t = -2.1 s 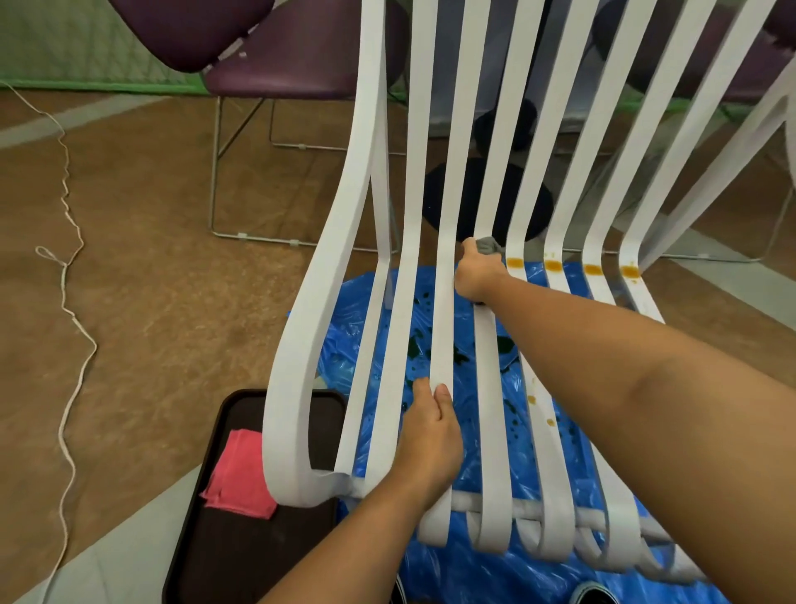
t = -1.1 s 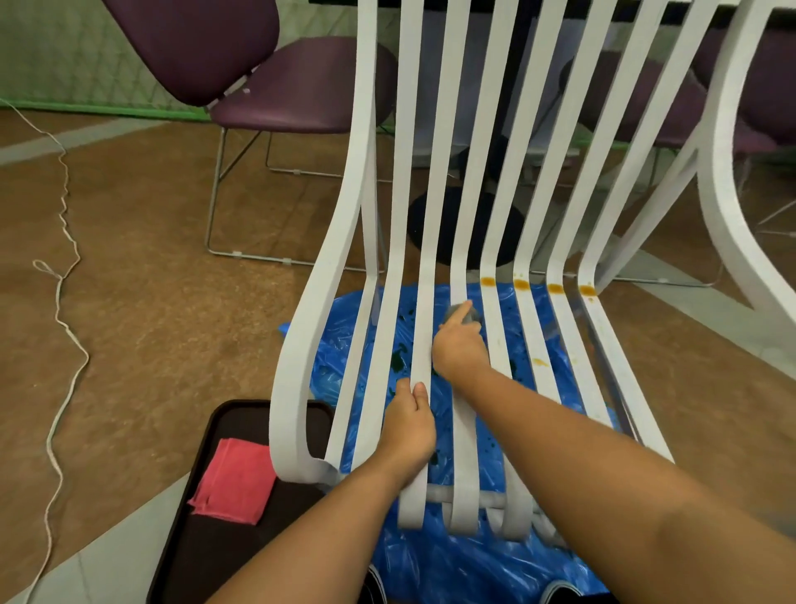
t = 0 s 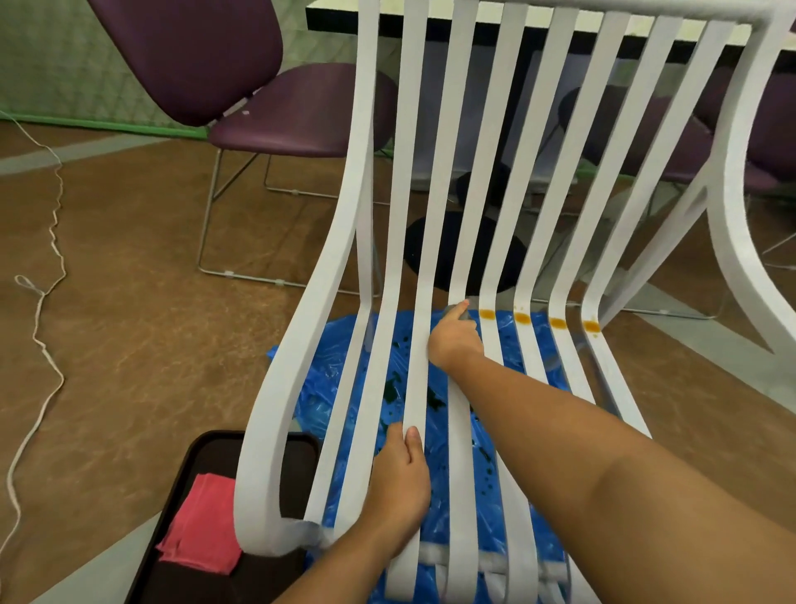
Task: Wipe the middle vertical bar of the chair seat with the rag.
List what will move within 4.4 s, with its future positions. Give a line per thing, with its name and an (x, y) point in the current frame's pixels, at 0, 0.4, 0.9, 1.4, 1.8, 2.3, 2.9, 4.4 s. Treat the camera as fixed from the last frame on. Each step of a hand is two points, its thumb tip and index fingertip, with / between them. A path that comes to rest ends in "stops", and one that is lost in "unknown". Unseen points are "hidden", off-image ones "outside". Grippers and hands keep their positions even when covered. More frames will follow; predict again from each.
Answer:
gray rag: (458, 316) (456, 296) (457, 307) (458, 312) (457, 324) (458, 352) (459, 370) (468, 583)
left hand: (410, 422)/(423, 438) (418, 421)/(431, 434) (439, 426)/(439, 428) (430, 434)/(431, 433) (426, 437)/(429, 443) (433, 448)/(432, 455) (430, 449)/(428, 456) (425, 526)/(419, 522)
right hand: (448, 344)/(477, 302) (446, 304)/(468, 293) (445, 329)/(451, 322) (444, 346)/(451, 329) (453, 349)/(471, 323) (451, 367)/(470, 363) (455, 377)/(460, 382) (454, 596)/(490, 539)

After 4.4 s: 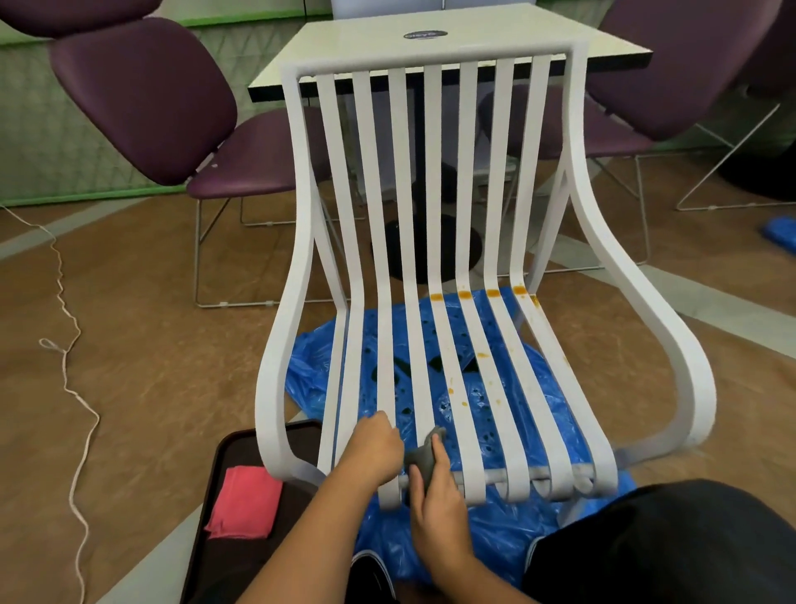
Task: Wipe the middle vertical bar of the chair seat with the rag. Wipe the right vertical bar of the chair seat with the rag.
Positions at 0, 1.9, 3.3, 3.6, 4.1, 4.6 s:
gray rag: (423, 457) (408, 303) (426, 440) (420, 427) (421, 418) (451, 448)
left hand: (390, 429)/(388, 431) (392, 409)/(374, 384) (401, 463)/(370, 412) (392, 476)/(370, 413) (389, 469)/(371, 409) (412, 425)/(403, 416)
right hand: (414, 466)/(435, 429) (410, 322)/(420, 298) (416, 472)/(432, 418) (405, 439)/(429, 399) (418, 427)/(448, 404) (461, 423)/(441, 424)

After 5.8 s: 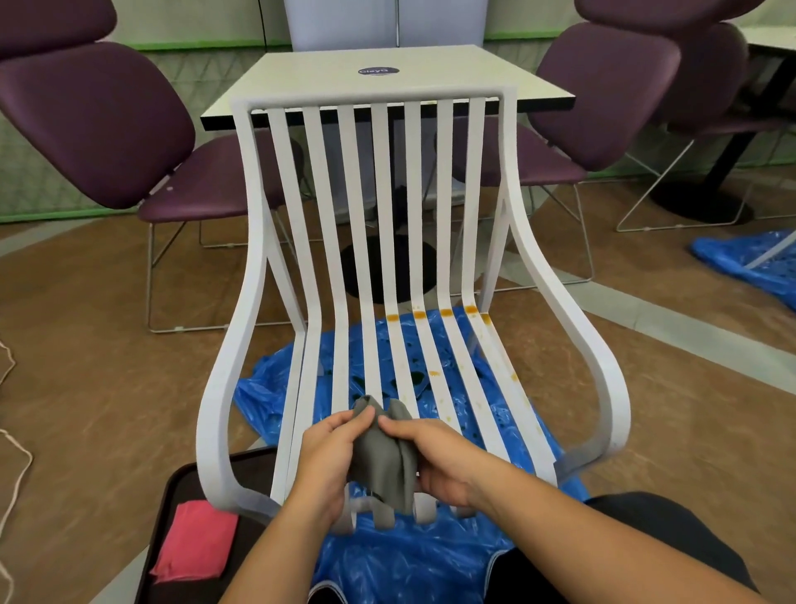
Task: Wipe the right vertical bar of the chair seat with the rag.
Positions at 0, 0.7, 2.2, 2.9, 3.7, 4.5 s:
gray rag: (383, 457) (438, 469) (398, 407) (398, 390) (396, 384) (387, 328)
left hand: (375, 411)/(379, 416) (378, 445)/(382, 454) (375, 452)/(370, 455) (373, 452)/(368, 457) (354, 411)/(331, 390) (348, 409)/(331, 385)
right hand: (377, 423)/(373, 435) (434, 426)/(425, 421) (406, 401)/(405, 412) (406, 388)/(407, 398) (403, 380)/(403, 392) (391, 332)/(403, 330)

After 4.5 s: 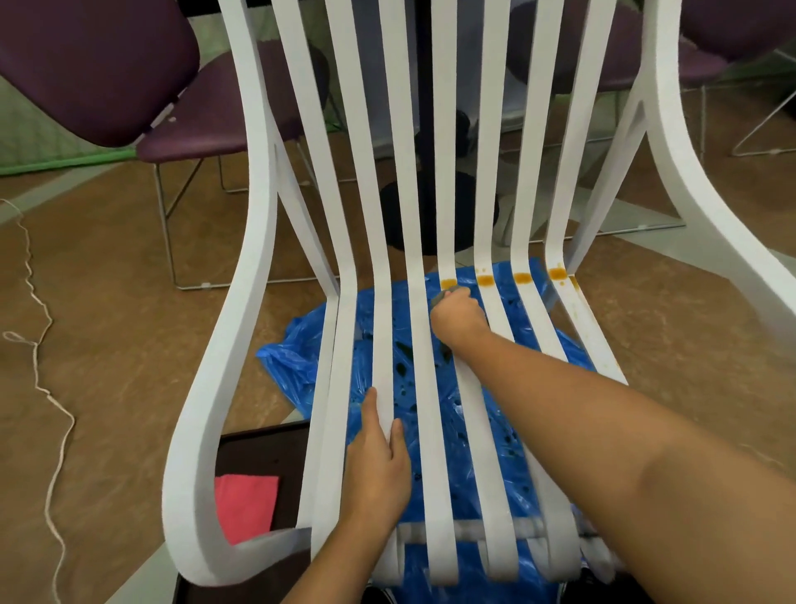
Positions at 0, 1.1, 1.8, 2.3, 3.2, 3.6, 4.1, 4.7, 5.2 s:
gray rag: (443, 296) (459, 364) (484, 495) (471, 428) (446, 285) (444, 277) (444, 272) (454, 328) (478, 464)
left hand: (398, 417)/(374, 381) (395, 418)/(365, 382) (395, 420)/(363, 383) (394, 416)/(364, 382) (395, 412)/(366, 379) (394, 410)/(365, 376) (393, 409)/(362, 373) (391, 410)/(357, 379) (389, 415)/(356, 383)
right hand: (449, 303)/(464, 299) (457, 359)/(472, 363) (500, 478)/(490, 510) (482, 421)/(479, 444) (448, 299)/(464, 293) (445, 285)/(453, 279) (447, 273)/(459, 267) (451, 334)/(463, 330) (475, 469)/(483, 468)

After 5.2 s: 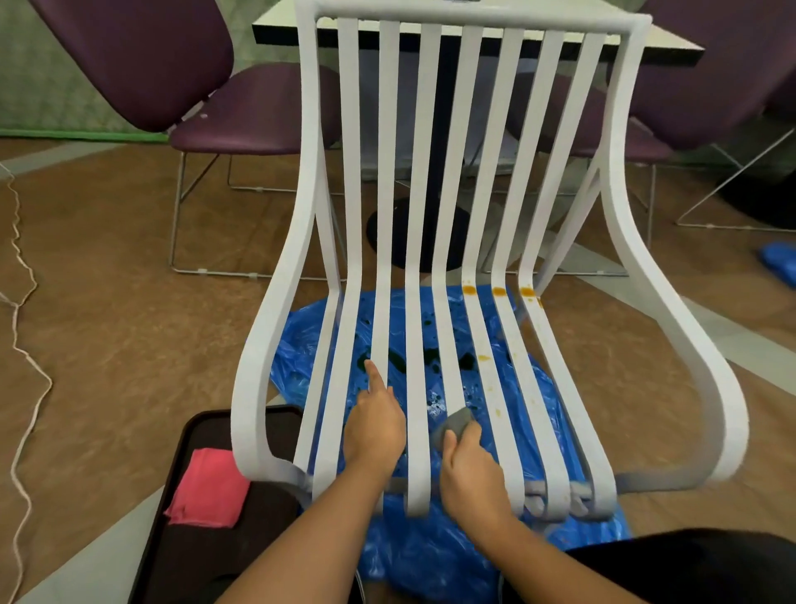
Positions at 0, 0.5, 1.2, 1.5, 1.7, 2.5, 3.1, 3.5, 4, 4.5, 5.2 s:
gray rag: (454, 428) (457, 498) (446, 385) (444, 342) (453, 331) (555, 416) (544, 423) (545, 417) (547, 429) (499, 397) (479, 375)
left hand: (384, 386)/(359, 358) (384, 385)/(360, 357) (385, 386)/(360, 357) (385, 386)/(361, 359) (384, 386)/(362, 359) (443, 398)/(421, 364) (441, 390)/(411, 367) (442, 390)/(412, 367) (444, 393)/(413, 368) (444, 395)/(411, 367) (426, 391)/(409, 384)
right hand: (452, 431)/(457, 433) (452, 503)/(466, 464) (453, 377)/(454, 392) (441, 356)/(446, 351) (459, 360)/(459, 334) (555, 408)/(547, 400) (544, 382)/(531, 407) (552, 393)/(537, 412) (556, 414)/(543, 419) (492, 394)/(511, 393) (486, 371)/(491, 383)

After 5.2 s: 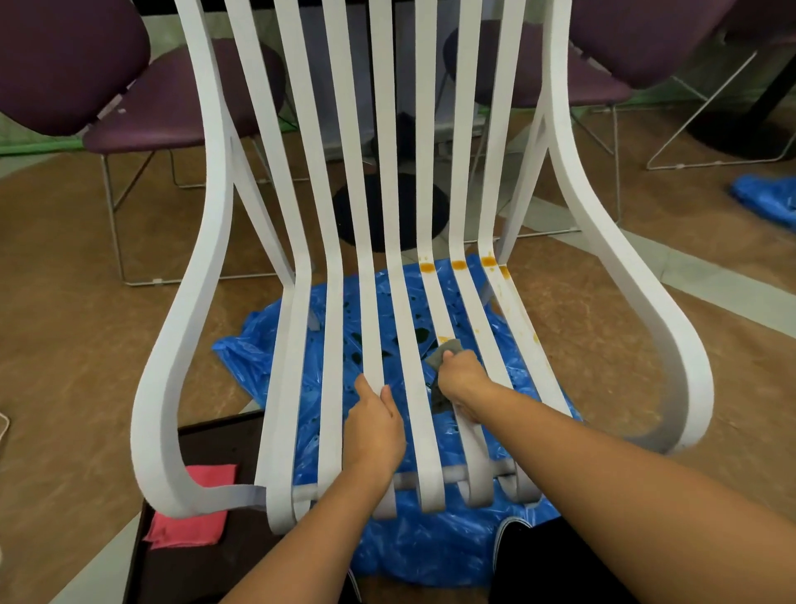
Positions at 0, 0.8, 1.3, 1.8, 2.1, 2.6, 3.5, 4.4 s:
gray rag: (443, 357) (422, 254) (428, 283) (450, 365) (467, 425) (478, 474) (477, 476) (434, 317)
left hand: (383, 384)/(366, 378) (384, 380)/(369, 364) (387, 380)/(363, 364) (385, 380)/(355, 365) (383, 381)/(354, 368) (386, 383)/(361, 369) stops
right hand: (448, 352)/(457, 363) (416, 266)/(416, 263) (432, 290)/(444, 280) (451, 363)/(459, 377) (470, 423)/(471, 450) (478, 493)/(491, 463) (489, 468)/(474, 463) (433, 308)/(447, 321)

